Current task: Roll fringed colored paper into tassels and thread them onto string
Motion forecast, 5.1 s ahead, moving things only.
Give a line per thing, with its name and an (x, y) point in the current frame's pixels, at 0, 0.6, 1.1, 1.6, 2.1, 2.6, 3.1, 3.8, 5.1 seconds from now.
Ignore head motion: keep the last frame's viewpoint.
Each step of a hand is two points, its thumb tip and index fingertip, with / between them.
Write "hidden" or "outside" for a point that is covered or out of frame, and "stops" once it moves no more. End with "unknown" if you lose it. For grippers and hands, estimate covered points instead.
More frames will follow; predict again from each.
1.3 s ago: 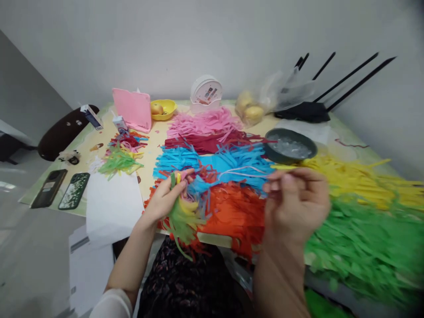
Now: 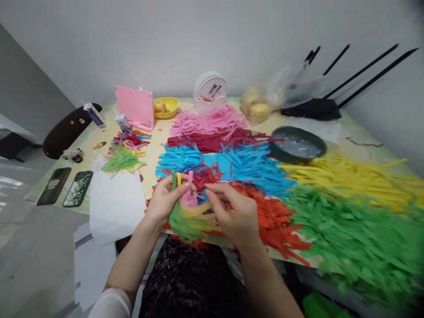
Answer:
bunch of multicolored paper tassels: (191, 208) (193, 210) (196, 212) (197, 214) (191, 222) (190, 208) (190, 209) (195, 213) (191, 214)
left hand: (193, 184)/(190, 185) (195, 185)/(194, 187) (202, 190)/(195, 192) (195, 184)/(196, 188) (205, 197)/(198, 194) (188, 183)/(188, 174) (192, 185)/(192, 179) (199, 188)/(203, 190) (188, 185)/(188, 178)
right hand: (208, 191)/(203, 190) (208, 193)/(200, 194) (204, 192)/(202, 186) (279, 172)/(279, 177) (197, 187)/(192, 189) (205, 191)/(199, 192) (205, 193)/(198, 193) (248, 172)/(248, 175) (204, 191)/(196, 186)

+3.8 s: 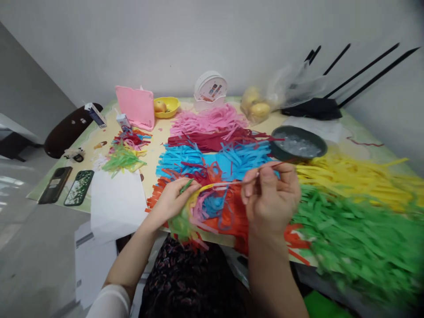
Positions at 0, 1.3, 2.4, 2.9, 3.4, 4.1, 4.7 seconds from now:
bunch of multicolored paper tassels: (195, 212) (191, 213) (191, 217) (187, 214) (186, 212) (186, 206) (185, 204)
bunch of multicolored paper tassels: (127, 152) (127, 152) (127, 152) (127, 152) (122, 149) (127, 142) (133, 155)
white string: (233, 183) hidden hidden (216, 179) (215, 184) (213, 179) (214, 176)
left hand: (199, 187)/(203, 189) (188, 184)/(188, 177) (194, 192)/(195, 195) (140, 166)/(139, 169) (136, 156)/(137, 152) (141, 145)/(144, 139) unknown
right hand: (247, 170)/(248, 173) (204, 190)/(196, 185) unknown

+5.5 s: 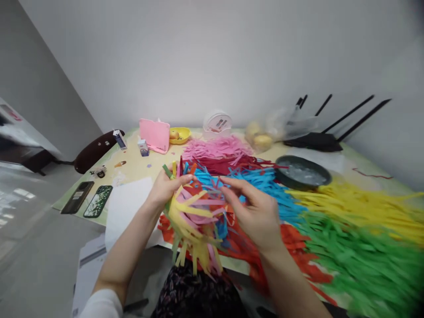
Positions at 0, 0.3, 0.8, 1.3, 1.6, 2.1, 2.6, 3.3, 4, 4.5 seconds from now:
bunch of multicolored paper tassels: (191, 217) (201, 232) (202, 232) (202, 229) (202, 229) (204, 229) (204, 233) (201, 226) (203, 229) (203, 232)
white string: hidden hidden hidden hidden hidden hidden (225, 222) (228, 192) stops
left hand: (197, 177)/(191, 173) (204, 192)/(199, 188) (203, 190)/(200, 188) (202, 191)/(198, 187) (202, 190)/(199, 187) (202, 191)/(198, 188) (209, 203)/(202, 201) (197, 188)/(190, 182) (203, 196)/(201, 192) (205, 198)/(208, 195)
right hand: (223, 188)/(217, 181) (219, 197)/(211, 194) (213, 193)/(209, 191) (216, 200)/(205, 194) (216, 199)/(206, 194) (217, 198)/(207, 193) (210, 197)/(212, 199) (258, 182)/(257, 177) (216, 198)/(211, 199) (255, 179)/(259, 183)

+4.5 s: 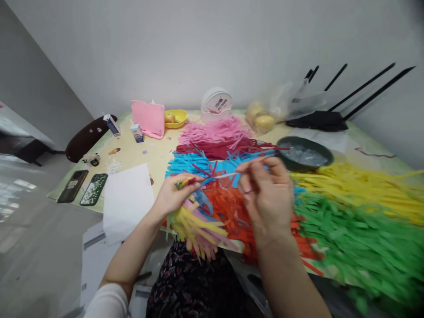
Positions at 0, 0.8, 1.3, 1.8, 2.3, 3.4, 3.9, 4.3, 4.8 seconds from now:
bunch of multicolored paper tassels: (197, 219) (192, 215) (193, 220) (195, 222) (180, 211) (190, 208) (191, 214) (189, 209) (191, 213)
white string: (225, 176) hidden hidden hidden (280, 165) hidden hidden (224, 182) (218, 173)
left hand: (200, 184)/(203, 180) (192, 178)/(188, 182) (203, 189)/(196, 192) (207, 194)/(198, 191) (182, 170)/(179, 172) (188, 175)/(188, 175) (199, 187)/(199, 189) (187, 176)/(192, 174) (191, 182)/(183, 179)
right hand: (254, 162)/(258, 165) (202, 182)/(195, 183) (197, 186)/(193, 179) (204, 183)/(205, 186) (265, 161)/(257, 152) (204, 180)/(199, 181) (197, 183)/(195, 177) (236, 164)/(235, 162) (196, 184)/(191, 184)

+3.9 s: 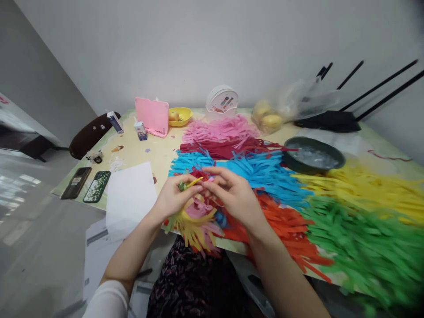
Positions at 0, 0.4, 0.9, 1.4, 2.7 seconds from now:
white string: hidden (231, 183) (224, 173) stops
left hand: (204, 187)/(204, 189) (191, 176)/(197, 174) (196, 182)/(188, 178) (200, 192)/(196, 191) (188, 178)/(188, 175)
right hand: (202, 183)/(200, 177) (245, 165)/(243, 163) (201, 184)/(196, 184) (198, 184)/(198, 182) (200, 183)/(194, 185)

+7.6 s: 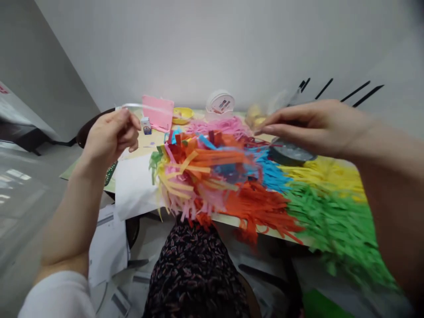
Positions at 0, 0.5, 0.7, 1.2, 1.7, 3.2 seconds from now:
bunch of multicolored paper tassels: (222, 168) (206, 181) (198, 273) outside (199, 285) (182, 265)
bunch of multicolored paper tassels: (179, 175) (160, 167) (150, 265) (174, 312) (165, 297) (159, 259)
white string: (147, 108) (224, 185) (242, 229) (183, 219) (187, 228) (229, 226)
left hand: (139, 113)/(144, 132) (121, 151)/(120, 165) (99, 199)/(113, 217) (188, 216)/(182, 230) unknown
right hand: (255, 133)/(256, 138) (258, 183)/(266, 194) (276, 216)/(274, 225) (192, 247)/(189, 252) (186, 222)/(194, 228) (278, 232)/(269, 232)

